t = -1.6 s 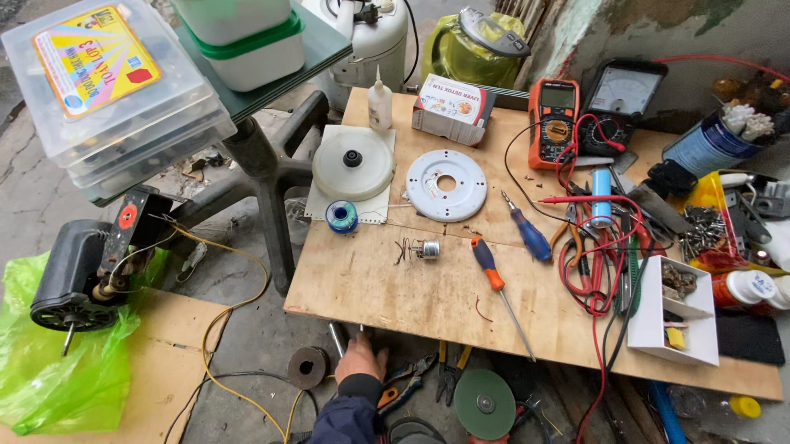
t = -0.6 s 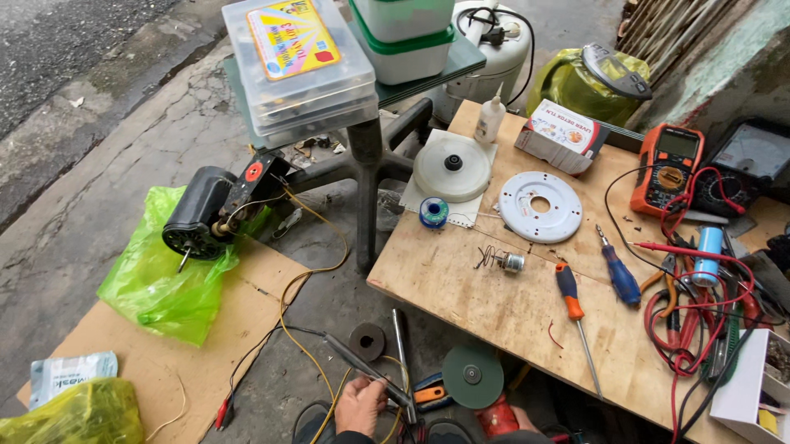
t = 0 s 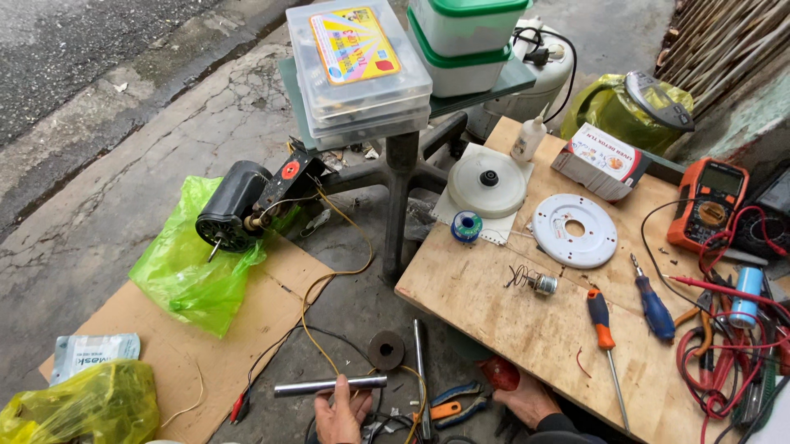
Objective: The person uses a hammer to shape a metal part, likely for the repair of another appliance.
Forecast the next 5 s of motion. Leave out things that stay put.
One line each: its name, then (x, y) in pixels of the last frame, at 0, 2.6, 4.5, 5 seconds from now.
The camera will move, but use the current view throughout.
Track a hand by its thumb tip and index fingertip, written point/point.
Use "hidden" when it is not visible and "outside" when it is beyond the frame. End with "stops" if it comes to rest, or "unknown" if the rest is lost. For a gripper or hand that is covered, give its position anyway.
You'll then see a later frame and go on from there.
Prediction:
wide steel tube: (330, 386) (340, 365) hidden hidden
left hand: (339, 384)/(340, 391) (355, 372)/(344, 356) (425, 248)/(431, 243) (424, 245)/(428, 245)
right hand: (492, 399)/(490, 374) (586, 384)/(577, 356) unknown

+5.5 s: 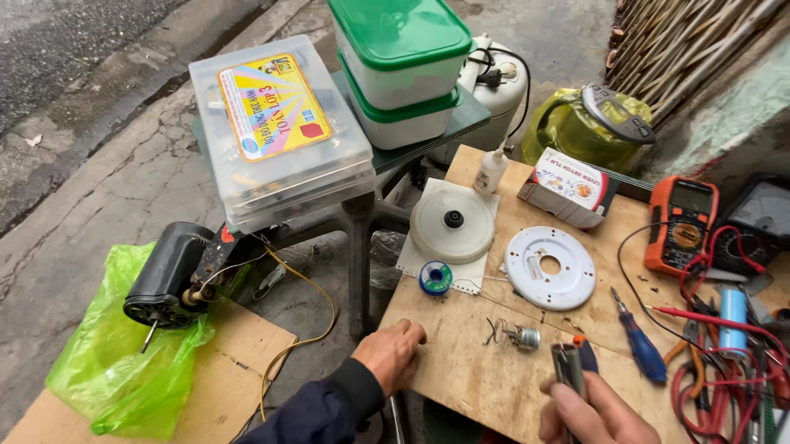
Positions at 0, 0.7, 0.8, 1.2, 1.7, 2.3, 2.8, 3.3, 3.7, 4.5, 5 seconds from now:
wide steel tube: (569, 374) (530, 402) (544, 389) (537, 368) (528, 363) (533, 367) (521, 373) (534, 379) (541, 380) (534, 382) (539, 378)
short metal sleeve: hidden (419, 345) (419, 345) (419, 345) (418, 345) (409, 386) (401, 404) (316, 407) (359, 429) stops
left hand: (411, 359)/(420, 347) (418, 380)/(398, 342) (417, 379)/(399, 341) (422, 373)/(406, 337) (428, 358)/(417, 344) (407, 402)/(403, 382) (387, 410)/(405, 399) (338, 412)/(320, 402) (370, 435)/(364, 421) (373, 434)/(372, 415) (370, 435)/(363, 420)
right hand: (557, 393)/(541, 398) (529, 426)/(530, 414) (549, 403)/(542, 388) (558, 393)/(548, 371) (544, 389)/(533, 367) (561, 395)/(549, 375) (552, 398)/(537, 384) (566, 406)/(548, 391) (565, 408)/(547, 398) (545, 407)/(532, 387) (548, 404)/(540, 386)

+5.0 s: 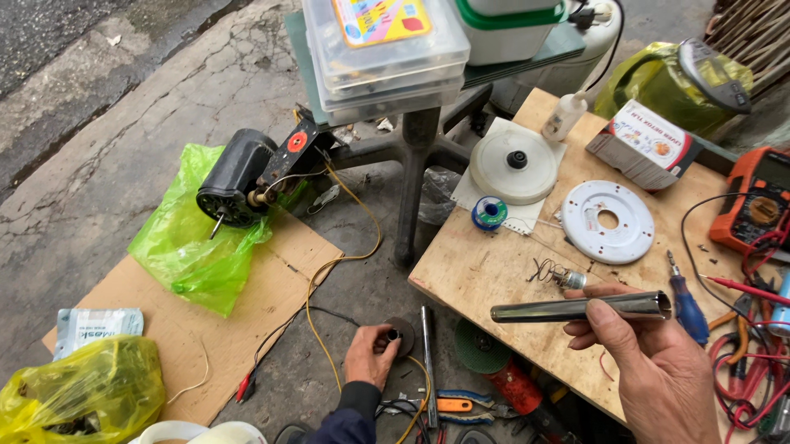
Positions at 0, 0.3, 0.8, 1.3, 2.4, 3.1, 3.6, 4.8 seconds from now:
wide steel tube: (580, 308) (581, 284) (568, 295) outside stops
short metal sleeve: (389, 337) (422, 305) (502, 347) (528, 369) (532, 371) (576, 377) (582, 376) (547, 314)
left hand: (397, 347)/(392, 334) (421, 321)/(412, 302) (489, 351)/(494, 341) (513, 368)/(526, 366) (535, 378)/(527, 363) (570, 388)/(565, 362) (579, 389)/(571, 356) (544, 323)/(530, 299)
right hand: (597, 313)/(589, 301) (622, 296)/(607, 292) (645, 334)/(628, 333) outside outside outside outside (698, 356)/(725, 339)

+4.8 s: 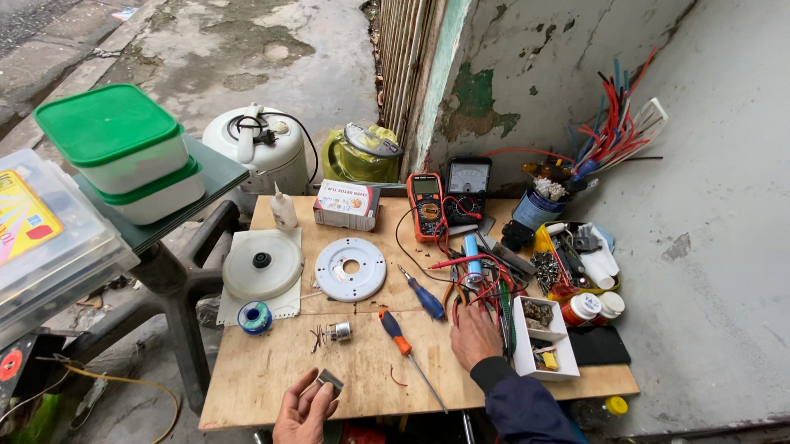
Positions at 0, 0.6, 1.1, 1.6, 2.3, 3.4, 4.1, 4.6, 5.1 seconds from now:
short metal sleeve: (330, 382) (327, 387) hidden hidden (297, 377) stops
red-handled screwdriver: hidden hidden hidden hidden (583, 279) (344, 364) (342, 371) (337, 364) (332, 370)
right hand: (452, 332)/(459, 309) (499, 333)/(506, 320) (533, 295)/(530, 296) (506, 296)/(519, 290) (584, 298)/(577, 295) (342, 378)/(336, 368) (341, 383)/(334, 372) (323, 376)/(332, 360) (334, 382)/(337, 380)

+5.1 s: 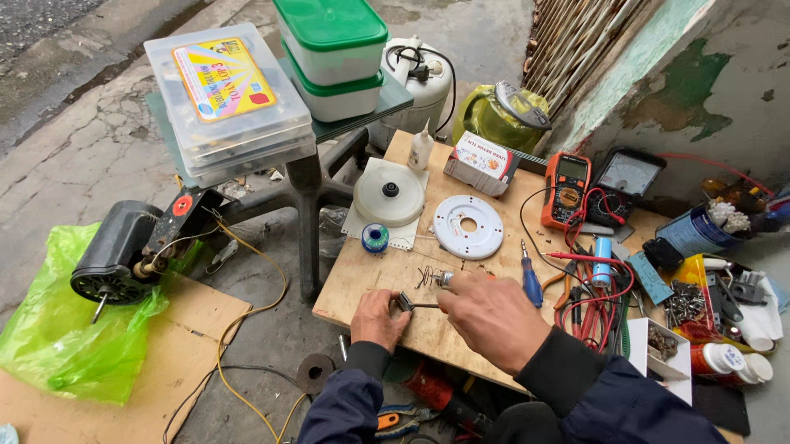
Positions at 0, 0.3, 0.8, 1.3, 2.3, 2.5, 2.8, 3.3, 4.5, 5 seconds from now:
long narrow steel tube: (343, 348) (343, 348) (343, 348) (343, 348) (343, 348) (343, 348) (343, 348) (349, 376) (367, 362) (369, 371)
short metal sleeve: (402, 302) (403, 302) (406, 301) (405, 302) (320, 333) (303, 383) (311, 372) stops
red-handled screwdriver: (442, 306) (433, 303) (455, 301) (465, 305) (476, 328) (472, 322) (477, 317) stops
left hand: (408, 316)/(398, 301) (411, 317)/(399, 302) (410, 317)/(399, 303) (409, 315)/(398, 302) (336, 346)/(313, 332) (321, 390)/(307, 374) (320, 386)/(312, 374) stops
right hand: (454, 315)/(457, 315) (448, 309)/(454, 317) (461, 309)/(477, 312) (468, 315)/(491, 323) (485, 353)/(485, 329) (484, 351)/(486, 321) (420, 438)/(414, 424) (350, 393)/(362, 386) (371, 373)/(374, 363) (370, 383)/(373, 370)

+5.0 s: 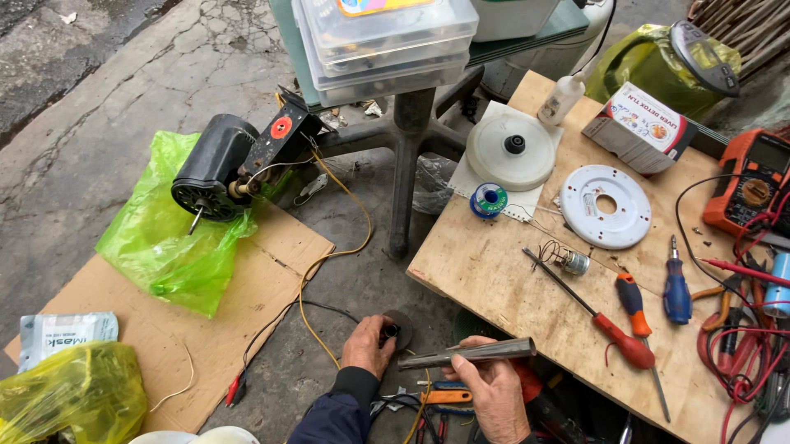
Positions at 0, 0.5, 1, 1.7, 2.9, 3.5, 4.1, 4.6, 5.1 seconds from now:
long narrow steel tube: (467, 354) (467, 365) (470, 377) (521, 373) (565, 379) (560, 397) (565, 397) (493, 435) (325, 392)
left hand: (393, 344)/(391, 328) (393, 344)/(393, 328) (394, 342)/(392, 325) (396, 340)/(393, 324) (485, 404)/(465, 356) (514, 411)/(494, 383) (490, 392)/(470, 371) (437, 403)/(456, 400) (331, 401)/(332, 399)
right hand: (459, 363)/(462, 349) (453, 377)/(469, 377) (455, 385)/(481, 398) (542, 358)/(525, 361) (582, 380)/(571, 382) (588, 399)/(574, 390) (596, 405)/(588, 406) outside outside

